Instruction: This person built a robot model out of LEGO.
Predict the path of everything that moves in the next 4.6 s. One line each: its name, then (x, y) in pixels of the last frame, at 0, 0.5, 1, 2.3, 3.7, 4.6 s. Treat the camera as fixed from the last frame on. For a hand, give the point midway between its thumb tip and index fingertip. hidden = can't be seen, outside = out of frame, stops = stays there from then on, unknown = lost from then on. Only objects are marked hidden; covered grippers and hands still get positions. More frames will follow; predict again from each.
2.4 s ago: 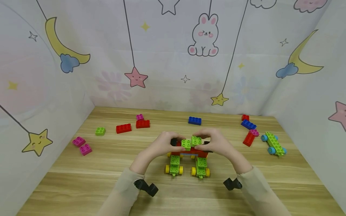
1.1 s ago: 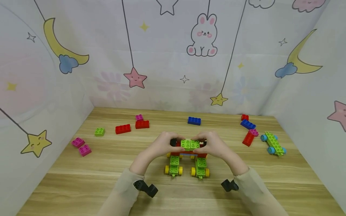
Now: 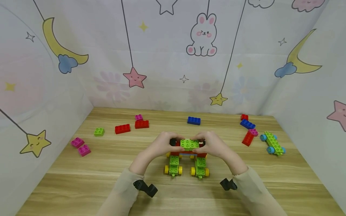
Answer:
right hand: (188, 144) (188, 145) (188, 145) (188, 146) (196, 121) (196, 117)

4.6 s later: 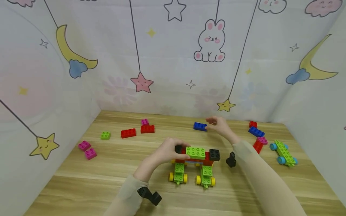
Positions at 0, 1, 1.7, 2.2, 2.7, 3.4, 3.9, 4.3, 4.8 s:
blue 2x4 brick: (201, 127) (201, 126) (201, 127) (202, 122) (203, 122) (200, 134) (197, 144) (196, 147) (196, 149)
right hand: (202, 123) (199, 125) (199, 126) (200, 122) (201, 122) (198, 134) (196, 143) (195, 147) (195, 148)

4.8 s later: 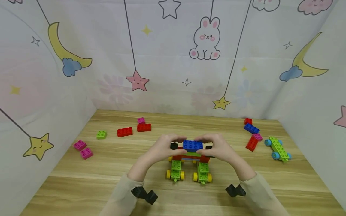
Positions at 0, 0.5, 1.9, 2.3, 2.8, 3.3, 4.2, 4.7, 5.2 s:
right hand: (192, 145) (192, 145) (192, 146) (192, 146) (192, 146) (192, 146) (191, 146) (197, 140) (223, 124)

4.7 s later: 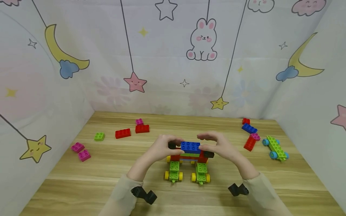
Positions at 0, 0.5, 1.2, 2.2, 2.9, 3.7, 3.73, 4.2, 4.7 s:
blue 2x4 brick: (249, 129) (249, 129) (249, 129) (249, 129) (249, 128) (251, 122) (250, 121) (238, 110) (218, 110)
right hand: (195, 141) (220, 125) (241, 119) (246, 125) (246, 128) (246, 122) (246, 121) (234, 110) (215, 111)

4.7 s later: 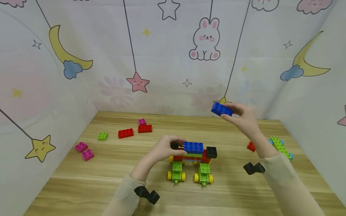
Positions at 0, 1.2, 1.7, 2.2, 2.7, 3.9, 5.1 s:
blue 2x4 brick: (222, 110) (196, 141) (195, 142) stops
right hand: (218, 111) (192, 139) (191, 142) stops

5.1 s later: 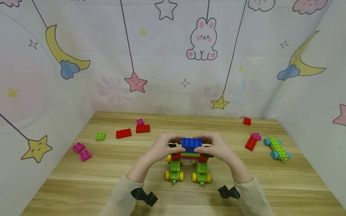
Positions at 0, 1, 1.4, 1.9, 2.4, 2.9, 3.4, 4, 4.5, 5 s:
left hand: (183, 143) (182, 143) (183, 142) (171, 136) (151, 128) (146, 127) stops

